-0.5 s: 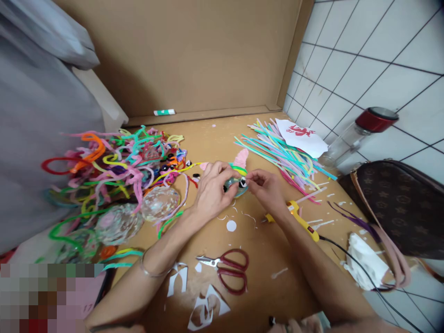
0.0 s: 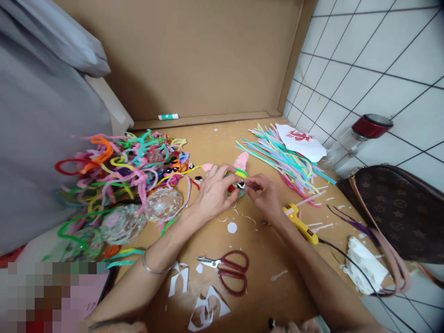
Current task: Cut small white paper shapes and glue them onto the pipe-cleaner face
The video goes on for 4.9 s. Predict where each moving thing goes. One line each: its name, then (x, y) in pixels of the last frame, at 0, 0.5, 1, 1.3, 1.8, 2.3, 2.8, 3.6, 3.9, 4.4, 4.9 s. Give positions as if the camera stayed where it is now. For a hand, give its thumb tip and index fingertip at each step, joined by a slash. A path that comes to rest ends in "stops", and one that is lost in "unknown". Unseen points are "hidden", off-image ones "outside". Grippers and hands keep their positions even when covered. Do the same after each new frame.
left hand: (236, 189)/(242, 182) (238, 185)/(238, 182) (237, 184)/(237, 182) (237, 184)/(239, 179) (237, 183)/(240, 181) (237, 181)/(238, 181) (237, 179)/(238, 179) (236, 183)/(237, 186) (235, 183)/(238, 181) stops

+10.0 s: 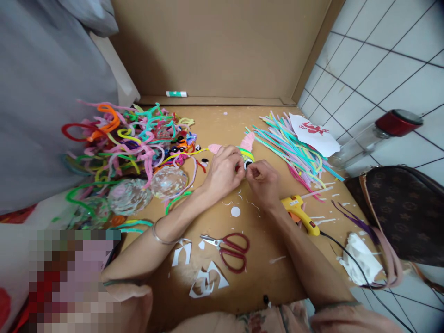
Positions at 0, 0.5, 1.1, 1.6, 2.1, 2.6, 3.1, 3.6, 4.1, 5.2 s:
right hand: (251, 169)/(248, 175) (256, 166)/(249, 162) (254, 167)/(246, 167) (253, 171)/(251, 168) (249, 171)/(247, 174) (252, 167)/(250, 169) (253, 162)/(250, 167) (253, 159)/(246, 163) (247, 175)/(245, 179) (250, 174)/(248, 175)

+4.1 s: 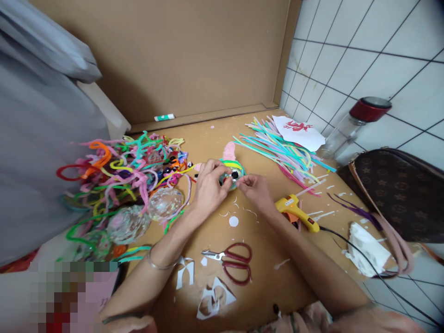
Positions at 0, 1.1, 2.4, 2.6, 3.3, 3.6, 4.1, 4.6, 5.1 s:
right hand: (237, 183)/(236, 187) (239, 181)/(239, 183) (241, 177)/(238, 179) (241, 177)/(239, 179) (240, 177)/(238, 179) (240, 177)/(237, 178) (240, 177)/(238, 178) (241, 174)/(238, 176) (240, 168)/(236, 171)

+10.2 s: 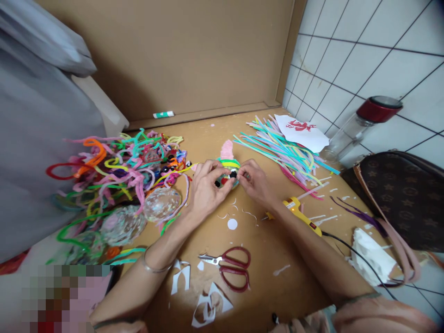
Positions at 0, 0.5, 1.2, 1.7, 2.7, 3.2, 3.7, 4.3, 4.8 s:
yellow hot glue gun: (293, 206) (293, 206) (293, 206) (293, 206) (293, 206) (293, 206) (293, 206) (286, 209) (269, 171)
right hand: (240, 176)/(240, 180) (238, 175)/(239, 179) (237, 174)/(238, 176) (235, 173)/(232, 175) (239, 176)/(234, 180) (238, 175)/(235, 179) (248, 176)/(243, 179) (288, 217)/(297, 218) (265, 179)/(274, 177)

